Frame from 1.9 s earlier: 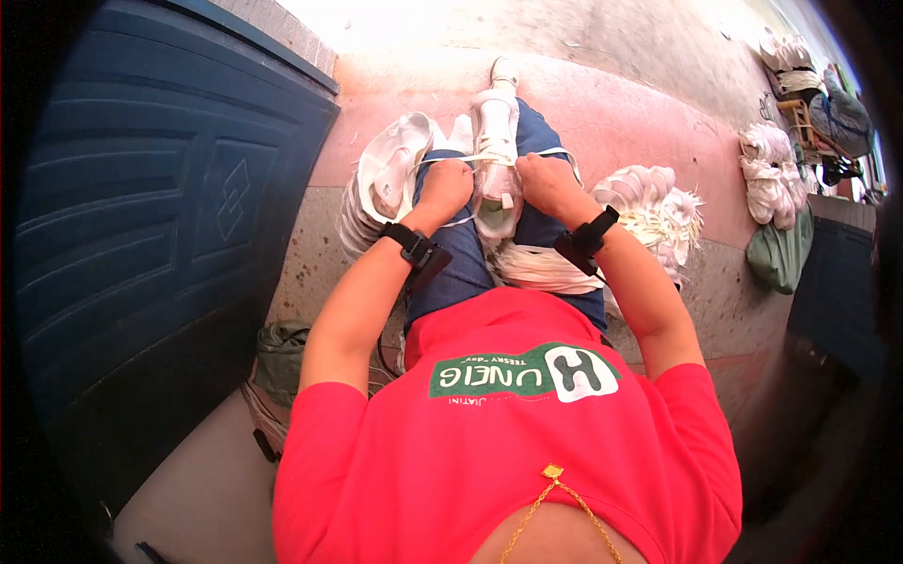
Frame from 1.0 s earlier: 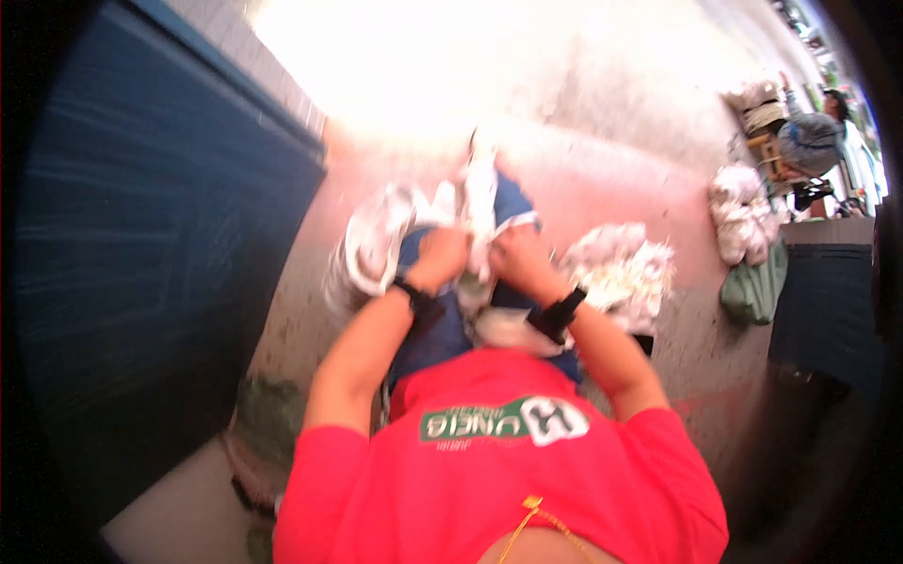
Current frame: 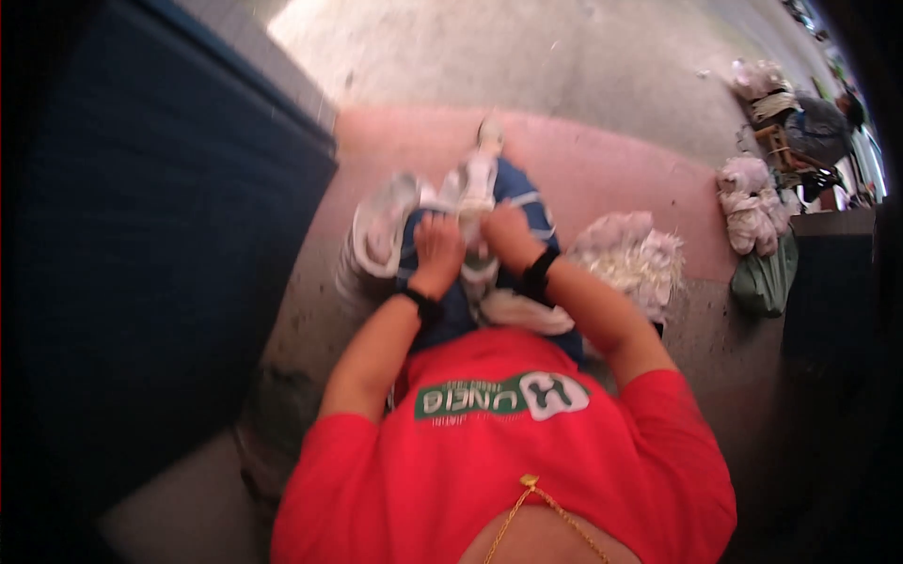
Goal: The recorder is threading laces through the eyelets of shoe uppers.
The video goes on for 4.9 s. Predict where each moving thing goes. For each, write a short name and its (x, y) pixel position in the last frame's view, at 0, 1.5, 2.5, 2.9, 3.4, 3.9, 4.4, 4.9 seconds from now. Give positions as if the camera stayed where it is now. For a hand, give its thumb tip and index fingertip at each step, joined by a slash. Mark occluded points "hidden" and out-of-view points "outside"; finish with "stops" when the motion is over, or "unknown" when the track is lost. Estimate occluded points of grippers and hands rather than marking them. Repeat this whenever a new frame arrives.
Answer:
white shoelace: (487, 210) (481, 221) (521, 211) (531, 196) (475, 226) stops
left hand: (454, 233)/(451, 231) (459, 237)/(462, 228) (463, 223)/(459, 221) (511, 242)/(517, 238) (368, 181)/(374, 185) (448, 241)/(446, 244) (466, 234)/(461, 237) (465, 244)/(459, 242)
right hand: (488, 233)/(492, 233) (470, 234)/(475, 236) (617, 194)/(598, 196) (578, 174)/(558, 166) (525, 242)/(523, 244) (503, 248)/(504, 250) (489, 248)/(492, 247) (493, 249)/(496, 243)

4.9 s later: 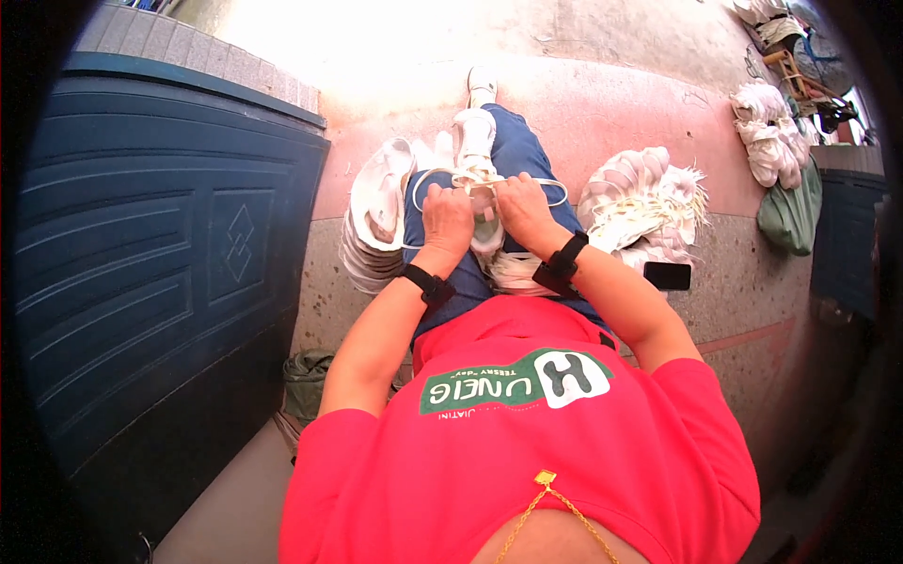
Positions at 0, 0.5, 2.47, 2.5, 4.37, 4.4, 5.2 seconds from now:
white shoe upper: (382, 193) (382, 193) (491, 188) (492, 189) (474, 188) (473, 188) (479, 191)
left hand: (467, 202)/(460, 201) (478, 202)/(474, 197) (459, 258)/(455, 231) (472, 265)/(474, 237) (465, 212)/(448, 204) (463, 207)/(447, 202) (479, 232)/(478, 227)
right hand: (499, 203)/(501, 196) (490, 205)/(493, 202) (522, 177)/(503, 164) (523, 175)/(503, 162) (506, 212)/(512, 201) (506, 213)/(511, 201) (550, 213)/(547, 207)

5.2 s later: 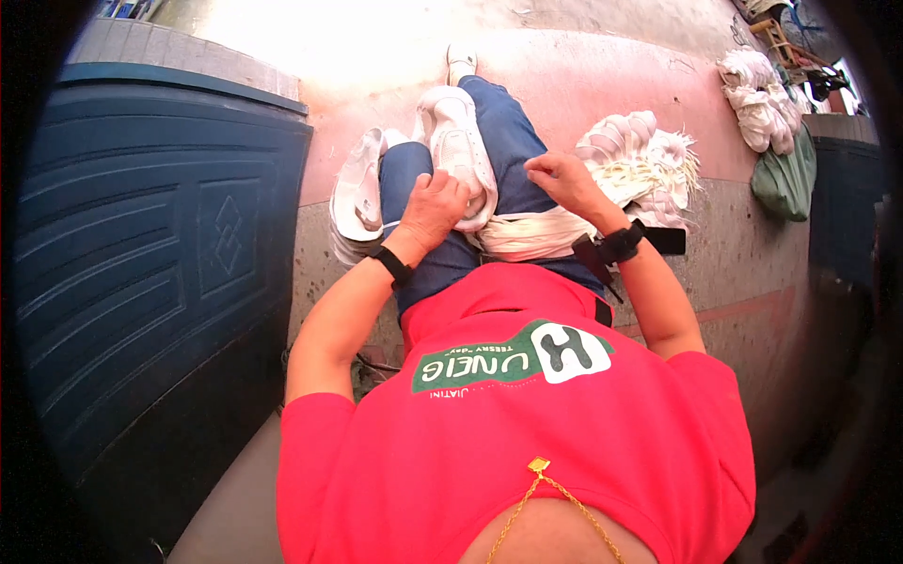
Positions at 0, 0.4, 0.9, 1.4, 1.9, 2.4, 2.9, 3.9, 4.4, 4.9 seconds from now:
white shoelace: hidden hidden (500, 134) (469, 143) (478, 150) (459, 134) stops
left hand: (461, 199)/(460, 194) (462, 203)/(466, 191) (458, 148)/(462, 161) (469, 137)/(469, 150) (440, 150)/(438, 155) (454, 144)/(442, 135) (459, 141)/(445, 138) (452, 141)/(442, 138) (445, 142)/(435, 132) (439, 139)/(437, 136)
right hand: (532, 174)/(530, 170) (522, 217)/(521, 209) (540, 130)/(541, 130) (477, 144)/(459, 132) (483, 111)/(468, 97) (474, 128)/(477, 132) (473, 131)/(478, 133) (466, 133)/(471, 135) (468, 133)/(463, 133) (464, 135)/(461, 125)

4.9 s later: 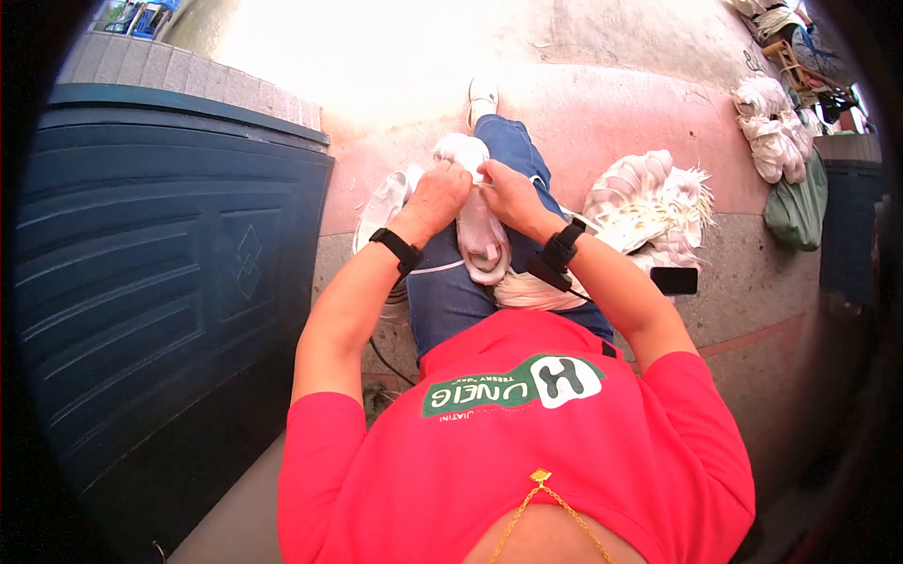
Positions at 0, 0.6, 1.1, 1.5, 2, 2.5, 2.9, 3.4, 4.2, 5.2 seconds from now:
white shoelace: (477, 179) (469, 183) (468, 185) (472, 186) (495, 177) (487, 178) (474, 181) (487, 184) (507, 183) (513, 241)
left hand: (461, 185)/(459, 181) (430, 183)/(430, 182) (149, 321)/(156, 312) (301, 192)/(302, 177) (481, 186)/(487, 192) (479, 182)/(487, 187) (457, 182)/(459, 174) (478, 191)/(470, 193) (421, 206)/(429, 199) (474, 170)/(472, 165)
right hand: (485, 183)/(483, 172) (492, 186)/(491, 172) (773, 164)/(769, 148) (728, 123)/(718, 114) (506, 189)/(508, 193) (503, 187)/(507, 187) (497, 183)/(500, 182) (494, 198)/(494, 192) (787, 170)/(788, 153) (519, 260)/(536, 266)

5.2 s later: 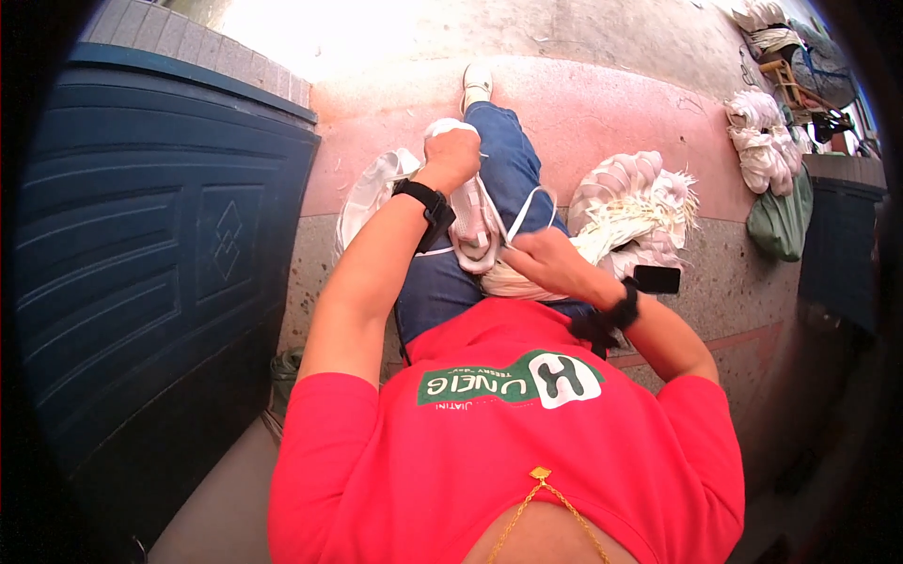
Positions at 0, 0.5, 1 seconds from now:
white shoelace: (505, 230) (485, 177) (453, 159)
left hand: (468, 156)/(466, 151) (446, 174)/(445, 179) (447, 172)/(442, 172)
right hand: (513, 249)/(529, 256) (545, 161)/(543, 153) (464, 162)/(471, 157)

